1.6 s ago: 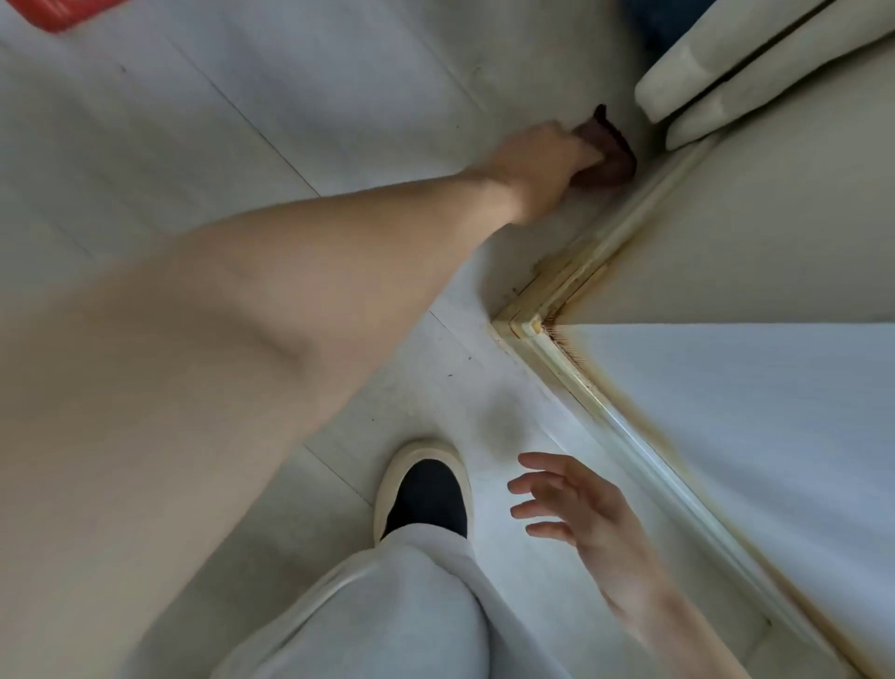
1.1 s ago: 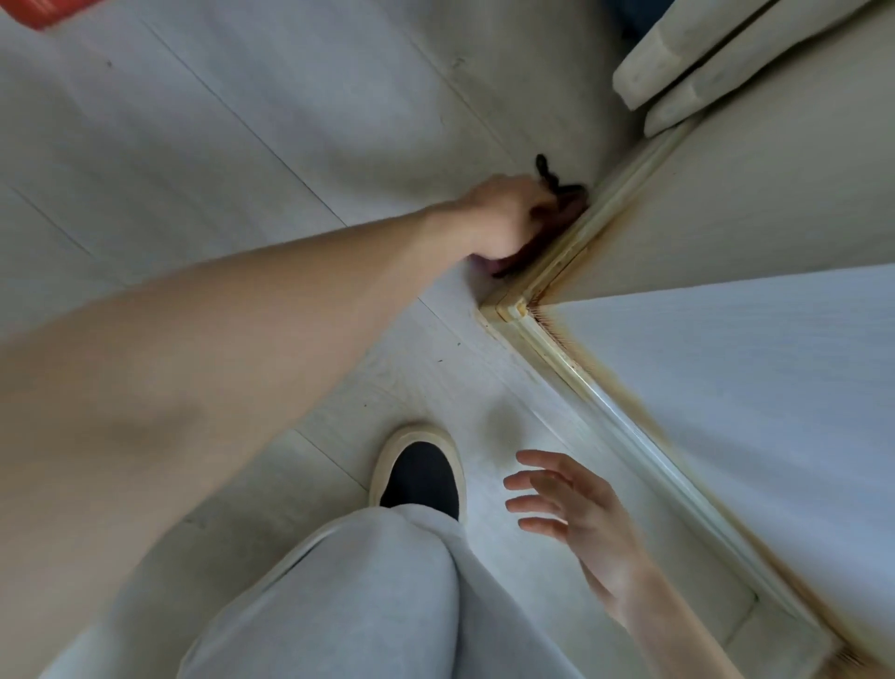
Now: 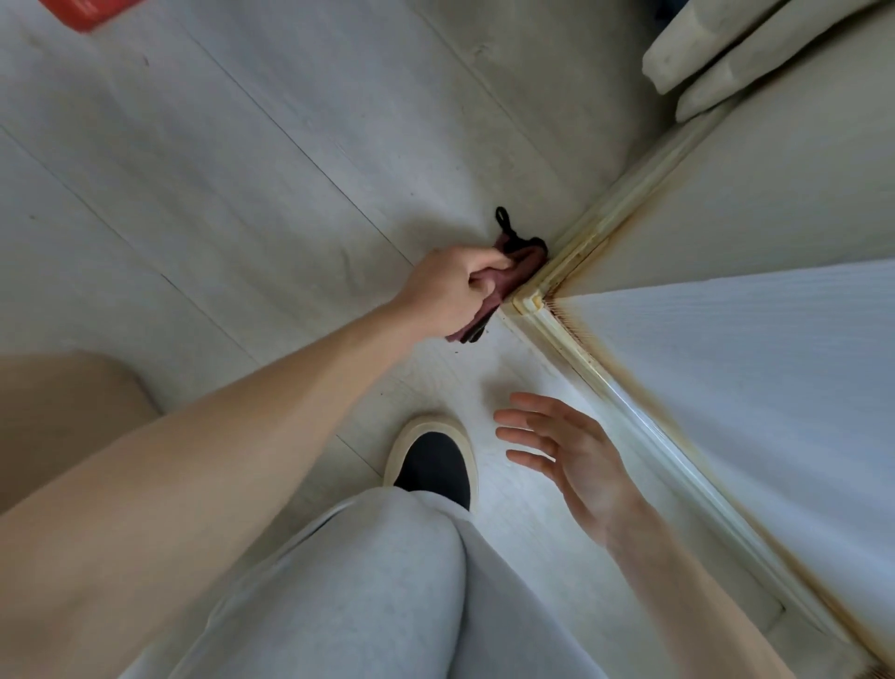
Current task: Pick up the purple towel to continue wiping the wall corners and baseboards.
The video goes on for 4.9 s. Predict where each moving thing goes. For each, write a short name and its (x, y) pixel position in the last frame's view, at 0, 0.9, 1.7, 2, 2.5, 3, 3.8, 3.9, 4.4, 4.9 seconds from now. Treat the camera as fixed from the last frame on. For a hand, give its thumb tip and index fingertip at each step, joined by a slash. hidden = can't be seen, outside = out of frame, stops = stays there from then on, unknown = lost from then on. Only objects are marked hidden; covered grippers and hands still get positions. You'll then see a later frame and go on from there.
purple towel with black trim: (503, 280) (582, 192) (517, 259) (579, 168) (632, 178) (582, 224) (585, 231) (604, 212) (546, 259) (588, 224)
left hand: (481, 282)/(506, 266) (552, 199)/(577, 185) (498, 264)/(516, 255) (546, 170)/(593, 152) (573, 206)/(625, 185) (580, 236)/(586, 233) (574, 242)/(586, 241) (582, 232)/(594, 228) (526, 286)/(542, 291) (568, 243)/(585, 248)
right hand: (535, 422)/(515, 404) (545, 449)/(522, 432) (518, 413)/(496, 398) (515, 407)/(493, 391) (526, 410)/(503, 397) (525, 407)/(501, 396) (513, 391)/(489, 382) (513, 391)/(492, 382) (516, 396)/(497, 390) (494, 408)/(472, 402)

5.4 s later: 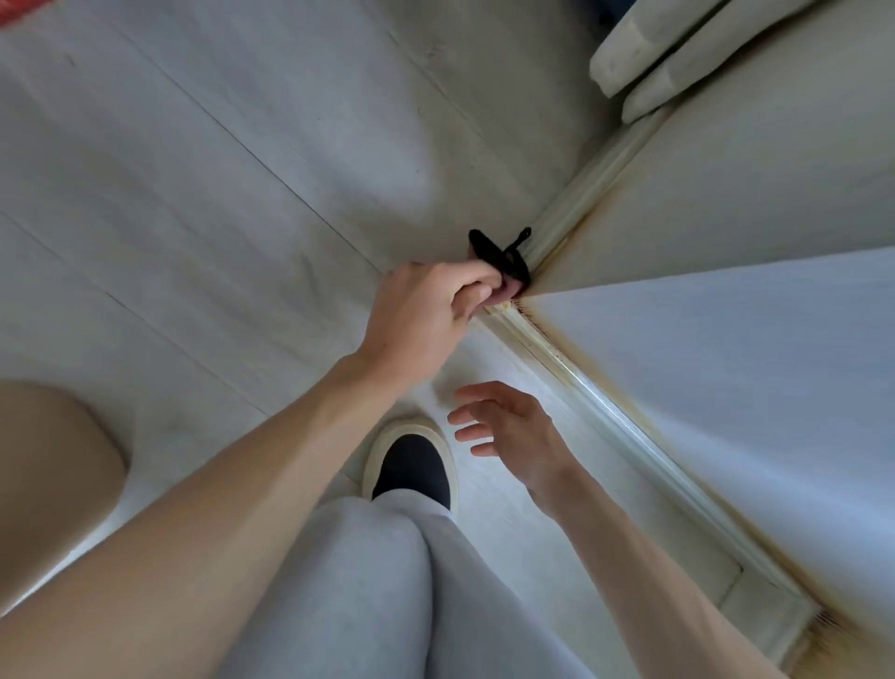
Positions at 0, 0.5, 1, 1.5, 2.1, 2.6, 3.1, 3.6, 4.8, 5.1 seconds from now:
purple towel with black trim: (499, 270) (468, 386) (561, 500) (538, 447) (504, 389) (511, 417) (450, 346) (540, 453) (479, 357) (443, 362)
left hand: (480, 284)/(492, 295) (459, 341)/(481, 349) (388, 332)/(374, 274) (369, 338)/(360, 277) stops
right hand: (480, 406)/(455, 397) (546, 407)/(500, 410) (580, 484)/(582, 487) (573, 435)/(569, 437) (519, 388)/(525, 382) (556, 385)/(557, 414) (495, 331)/(494, 363) (571, 426)/(573, 430) (510, 332)/(497, 311) (463, 335)/(453, 321)

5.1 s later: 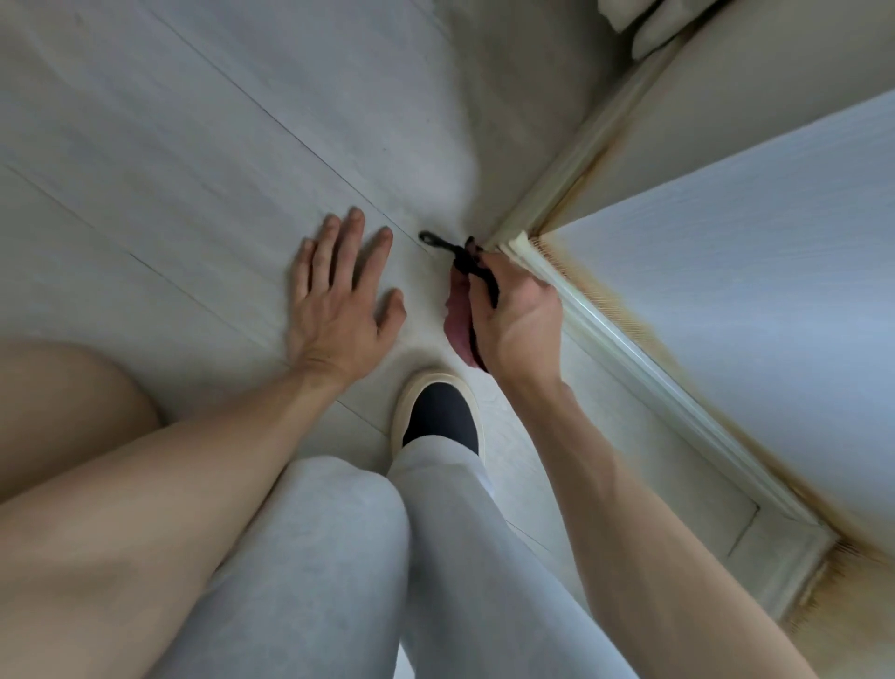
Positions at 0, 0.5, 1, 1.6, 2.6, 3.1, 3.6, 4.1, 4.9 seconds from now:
purple towel with black trim: (466, 305) (574, 429) (570, 366) (518, 302) (502, 374) (512, 407) (507, 408) (457, 424) (464, 451)
left hand: (389, 291)/(375, 227) (387, 297)/(376, 235) (375, 288)/(374, 235) (375, 288)/(374, 231) (373, 307)/(394, 265) (488, 413)/(506, 388) (499, 359)/(514, 365) (445, 385)/(436, 367) (462, 393)/(457, 428)
right hand: (485, 276)/(473, 265) (596, 407)/(570, 393) (584, 369)/(587, 371) (531, 312)/(537, 307) (512, 382)/(513, 366) (564, 406)/(531, 396) (549, 454)/(514, 415) (510, 447)/(531, 413) (522, 418)/(511, 427)

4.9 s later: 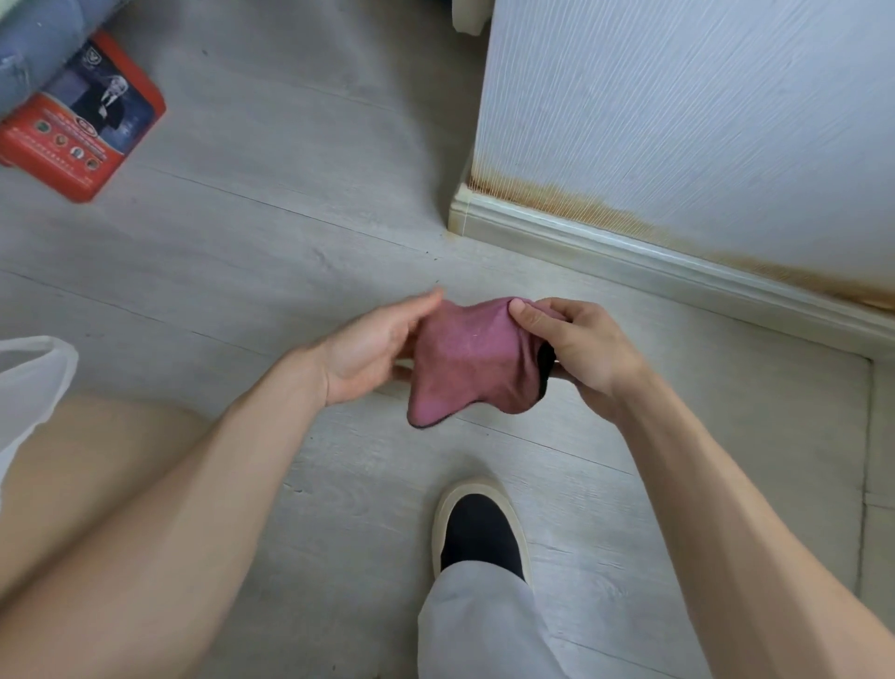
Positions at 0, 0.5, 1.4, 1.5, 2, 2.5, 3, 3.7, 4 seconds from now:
purple towel with black trim: (477, 358) (480, 334) (468, 247) (477, 243) (479, 221) (463, 235) (381, 250) (455, 237) (391, 169)
left hand: (447, 300)/(464, 344) (461, 360)/(476, 316) (464, 252)/(433, 205) (466, 244)/(446, 204) (456, 218)/(450, 188) (441, 242)/(449, 207) (359, 276)/(381, 213) (432, 239)/(446, 200) (374, 151)/(388, 136)
right hand: (510, 304)/(512, 326) (484, 329)/(497, 292) (503, 306)/(499, 292) (510, 310)/(504, 299) (525, 336)/(516, 322) (516, 359)/(505, 346) (523, 390)/(513, 380) (511, 326)/(501, 317) (496, 328)/(485, 320)

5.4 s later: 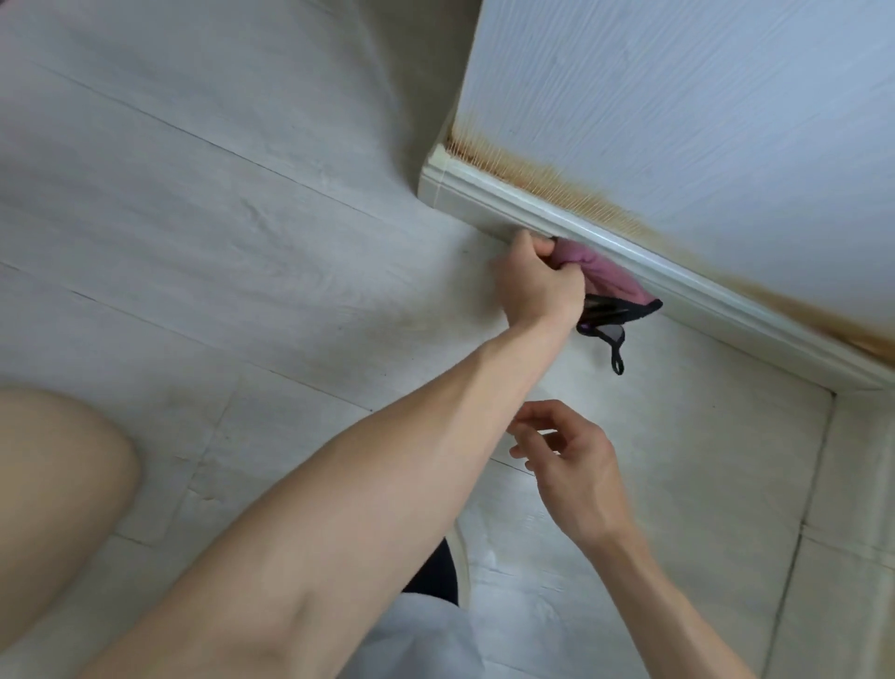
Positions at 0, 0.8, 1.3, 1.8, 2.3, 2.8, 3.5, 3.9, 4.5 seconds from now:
purple towel with black trim: (601, 284) (503, 246) (444, 180) (546, 415) hidden hidden hidden hidden hidden
left hand: (557, 271)/(554, 255) (478, 226)/(467, 217) (411, 155)/(412, 130) (458, 371)/(513, 293) unknown
right hand: (526, 426)/(513, 417) (531, 419)/(521, 406) (513, 432)/(501, 415) (716, 542)/(701, 507) unknown

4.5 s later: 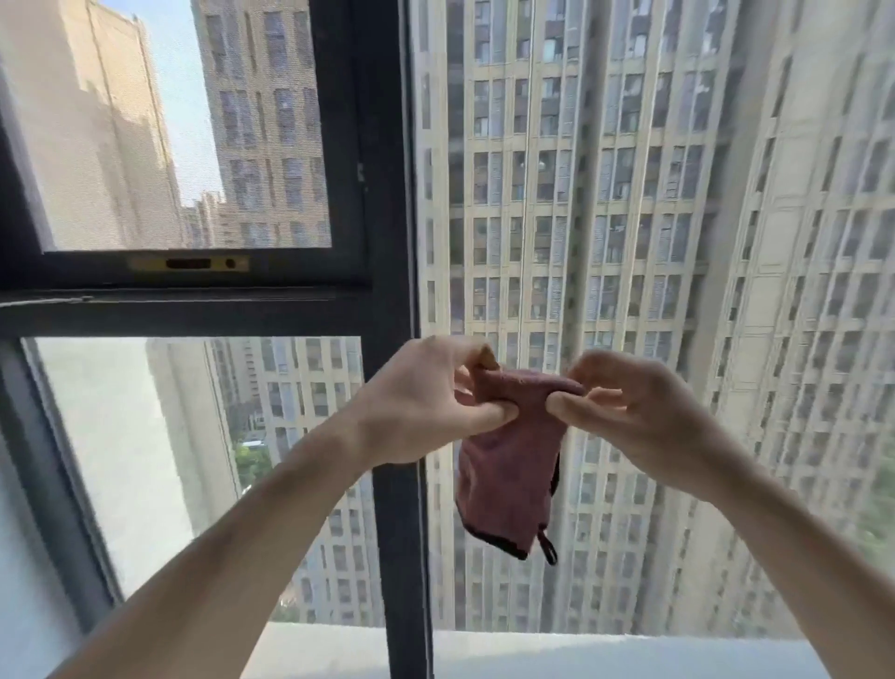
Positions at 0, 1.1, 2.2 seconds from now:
purple towel with black trim: (510, 455) (594, 407) outside
left hand: (516, 410)/(498, 397) (594, 372)/(603, 369) outside
right hand: (551, 392)/(562, 396) (617, 360)/(602, 357) outside

